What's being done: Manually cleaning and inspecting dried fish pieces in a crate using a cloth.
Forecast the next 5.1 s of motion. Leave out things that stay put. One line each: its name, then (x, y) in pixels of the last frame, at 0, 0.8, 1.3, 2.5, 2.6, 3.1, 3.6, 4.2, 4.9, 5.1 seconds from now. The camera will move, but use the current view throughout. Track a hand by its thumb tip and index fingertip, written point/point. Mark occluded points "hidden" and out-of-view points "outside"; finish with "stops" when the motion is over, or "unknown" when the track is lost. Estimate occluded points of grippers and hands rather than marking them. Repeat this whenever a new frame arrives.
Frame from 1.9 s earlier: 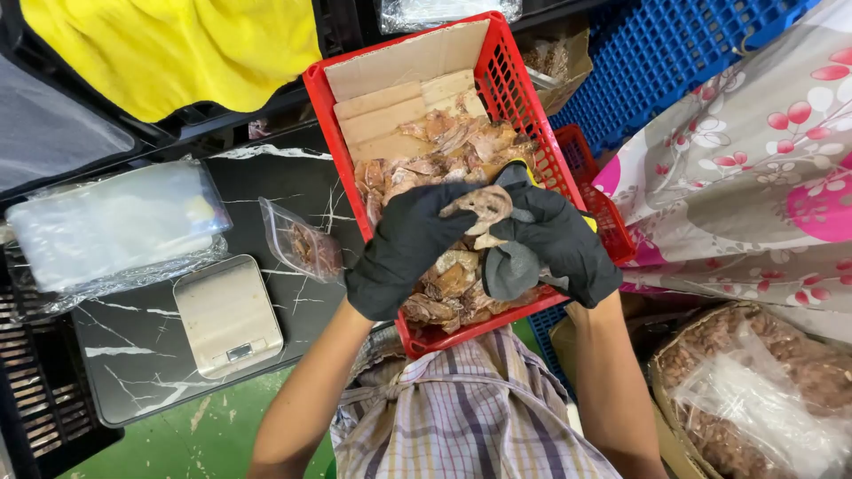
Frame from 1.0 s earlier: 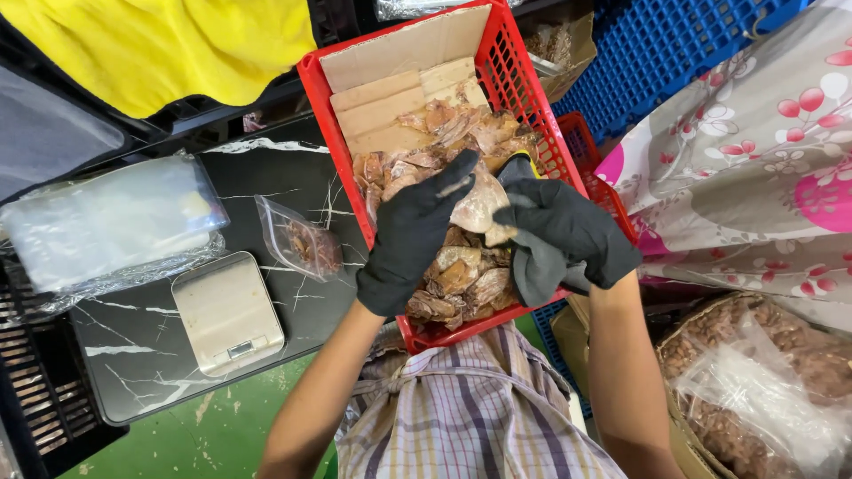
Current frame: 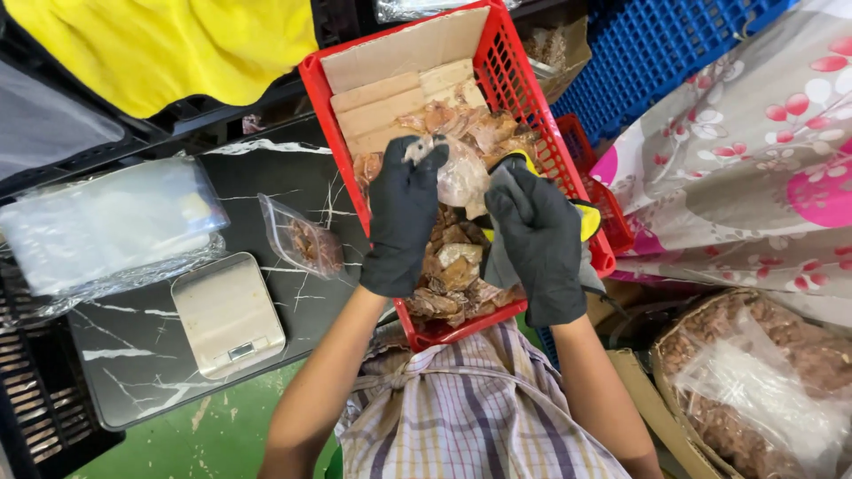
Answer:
grey and yellow cloth: (513, 239) (564, 232) (553, 224) (546, 224) (551, 225) (553, 221) (545, 218) (510, 204) (535, 216) (551, 216)
large pale dried fish piece: (457, 173) (463, 180) (468, 149) (477, 154) (480, 160) (471, 167) (464, 149) (444, 166) (444, 150) (456, 129)
left hand: (446, 150)/(429, 144) (475, 165)/(476, 175) (480, 146)/(478, 168) (477, 165)/(477, 156) (484, 179)/(488, 171) (476, 191)/(477, 175) (462, 174)/(459, 163) (434, 196)/(442, 174) (442, 155)/(423, 160) (438, 145)/(453, 163)
right hand: (498, 200)/(519, 173) (494, 158)/(501, 175) (473, 159)/(485, 164) (490, 153)/(505, 152) (508, 147)/(508, 149) (506, 133)/(513, 133) (473, 147)/(478, 149) (553, 122)/(530, 121) (437, 189)/(439, 188) (439, 191)/(443, 187)

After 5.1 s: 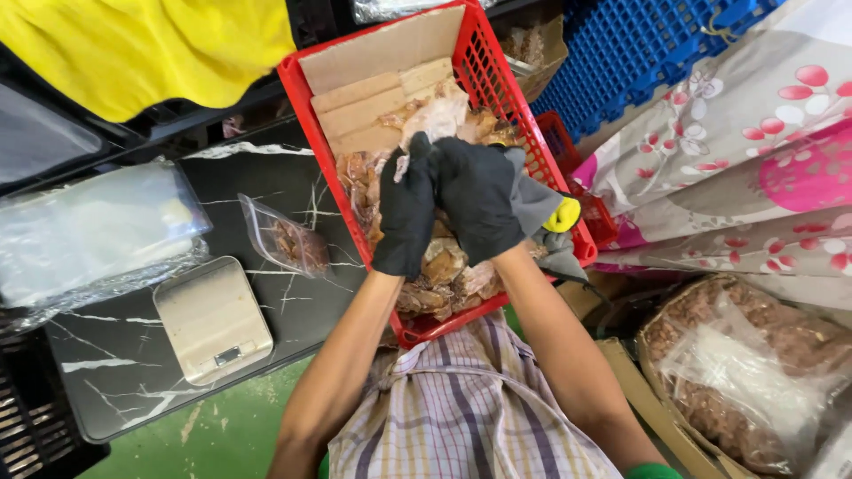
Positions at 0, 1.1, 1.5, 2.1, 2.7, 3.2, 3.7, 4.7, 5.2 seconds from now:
large pale dried fish piece: (437, 122) (443, 156) (432, 169) (424, 165) (426, 165) (438, 181) (427, 166) stops
left hand: (419, 138)/(435, 157) (452, 177)/(447, 159) (438, 157)/(438, 161) (414, 170)/(437, 151) (438, 172)/(423, 163) (450, 183)/(437, 166) (412, 199)/(427, 173) (446, 147)/(449, 166) (438, 152)/(431, 171)
right hand: (422, 186)/(426, 181) (468, 134)/(472, 135) (454, 140)/(467, 136) (485, 149)/(481, 153) (503, 167)/(495, 159) (455, 129)/(457, 127) (460, 164)/(467, 165) (449, 124)/(462, 127) (459, 136)/(459, 143)

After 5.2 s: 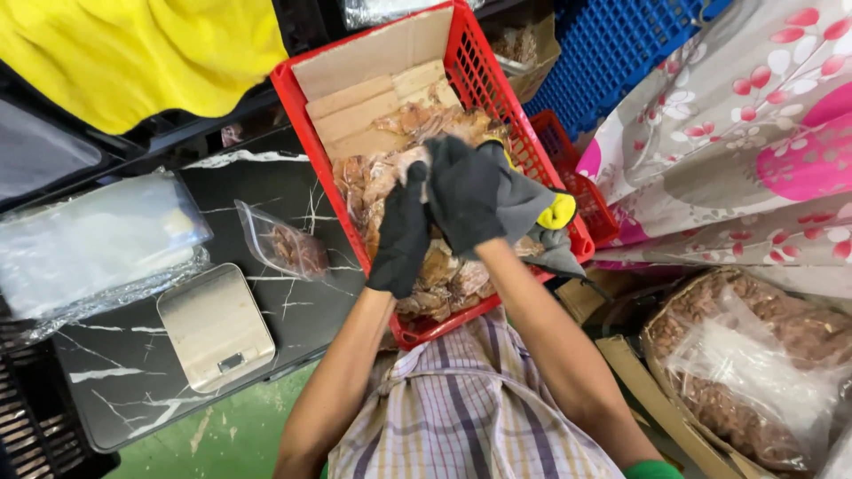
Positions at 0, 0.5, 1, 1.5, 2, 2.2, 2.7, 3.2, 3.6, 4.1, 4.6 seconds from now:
grey and yellow cloth: (520, 204) (481, 211) (508, 217) (558, 190) (498, 216) (493, 225) (534, 207) (490, 222) (493, 222) (492, 226) (498, 226)
large pale dried fish piece: (417, 164) (421, 169) (590, 126) hidden hidden hidden hidden hidden hidden hidden hidden
tan dried fish piece: hidden hidden hidden hidden (471, 170) (467, 176) (437, 173) (447, 163) (455, 173) (462, 166) (456, 173)
left hand: (428, 154)/(424, 173) (413, 163)/(423, 156) (584, 94)/(552, 80) (453, 194)/(441, 182) (462, 140)/(457, 131) (456, 156)/(458, 150) (432, 162)/(434, 157) (437, 135)/(437, 143) (448, 167)/(452, 135) (457, 165)/(456, 137) (467, 193)/(459, 146)
right hand: (450, 137)/(451, 144) (497, 122)/(492, 122) (569, 218)/(565, 203) (704, 153)/(671, 132) (488, 171)/(491, 154) (472, 162)/(477, 163) (439, 174)/(449, 173) (463, 158)/(461, 166) (464, 158)/(465, 161) (476, 212)/(460, 188) (473, 174)/(470, 150)

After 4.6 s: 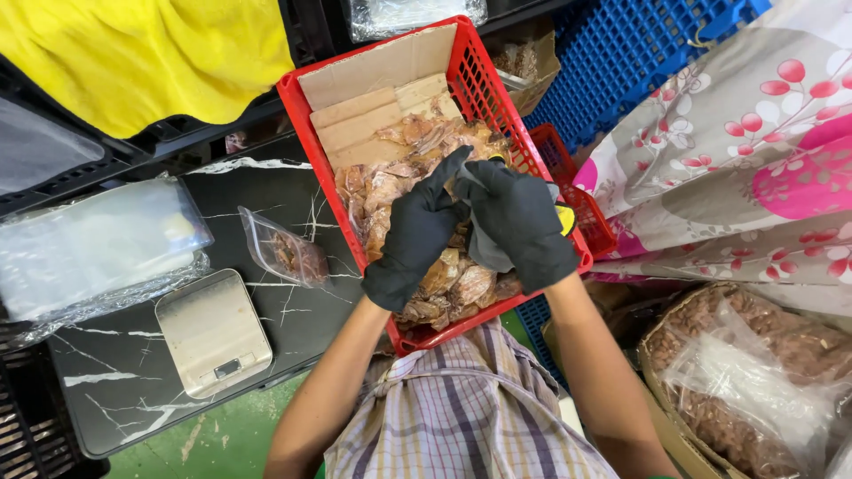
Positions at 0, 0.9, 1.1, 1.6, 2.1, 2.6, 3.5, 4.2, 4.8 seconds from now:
grey and yellow cloth: (497, 239) (524, 234) (514, 229) (491, 236) (531, 224) (488, 242) (481, 244) (528, 216) (530, 219)
left hand: (467, 206)/(459, 161) (461, 214)/(455, 170) (460, 217)/(456, 171) (450, 201)/(437, 160) (431, 206)/(428, 177) (444, 201)/(437, 174) (448, 181)/(433, 182) (454, 181)/(438, 182) (448, 192)/(434, 190)
right hand: (472, 188)/(469, 165) (474, 171)/(474, 161) (475, 176)/(472, 167) (493, 184)/(484, 178) (453, 171)/(459, 159) (474, 194)/(467, 198) (461, 204)/(464, 202) (457, 221)/(463, 202) (468, 202)/(460, 190)

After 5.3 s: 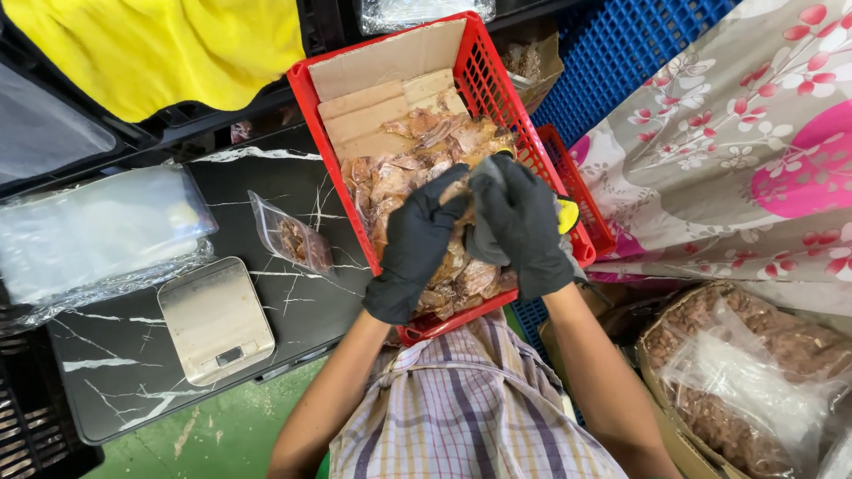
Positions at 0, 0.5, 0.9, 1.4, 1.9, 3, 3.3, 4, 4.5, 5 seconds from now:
grey and yellow cloth: (498, 224) (530, 215) (530, 211) (493, 234) (488, 235) (490, 224) (529, 217) (505, 239) (514, 228) (499, 206)
tan dried fish piece: (457, 196) (453, 189) (450, 184) (445, 177) (451, 206) (443, 194) (454, 188) (641, 158) hidden hidden
pinkish dried fish piece: hidden hidden hidden hidden hidden hidden hidden hidden (451, 132) (440, 112)
left hand: (468, 190)/(460, 169) (467, 201)/(472, 177) (460, 200)/(462, 183) (482, 214)/(491, 191) (452, 193)/(443, 184) (438, 178)/(435, 173) (464, 191)/(456, 182) (648, 117)/(610, 78) (451, 137)/(436, 127) (432, 100)/(424, 115)
right hand: (478, 189)/(486, 167) (460, 195)/(461, 187) (472, 190)/(473, 202) (480, 179)/(473, 176) (471, 199)/(472, 214) (482, 174)/(489, 169) (457, 144)/(465, 150) (562, 198)/(555, 186) (582, 200)/(550, 207) (528, 164)/(536, 149)

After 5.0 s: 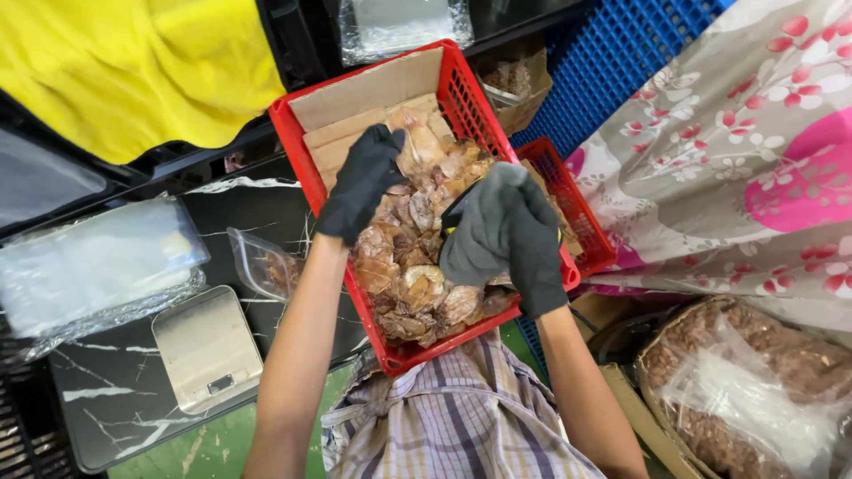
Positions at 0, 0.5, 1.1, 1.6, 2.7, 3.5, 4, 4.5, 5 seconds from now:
grey and yellow cloth: (479, 233) (496, 240) (456, 261) (462, 268) (491, 255) (484, 240) (464, 263) (469, 270) (463, 265)
pinkish dried fish piece: (418, 142) (406, 154) (420, 190) (433, 205) (580, 198) hidden hidden hidden hidden
small brown dried fish piece: hidden hidden hidden hidden hidden (455, 140) (454, 209) (435, 223) (432, 225)
left hand: (409, 131)/(403, 145) (407, 189)/(401, 167) (387, 209)/(401, 186) (407, 197)/(406, 180) (538, 123)/(536, 124) (442, 132)/(441, 133) (452, 211)/(449, 189) (441, 226)/(442, 195) (430, 199)/(427, 215)
right hand: (505, 191)/(514, 175) (415, 168)/(420, 155) (445, 194)/(443, 200) (443, 217)/(446, 213) (544, 210)/(542, 208) (538, 181)/(501, 195) (440, 213)/(431, 208) (443, 239)/(443, 222) (446, 231)/(446, 220)

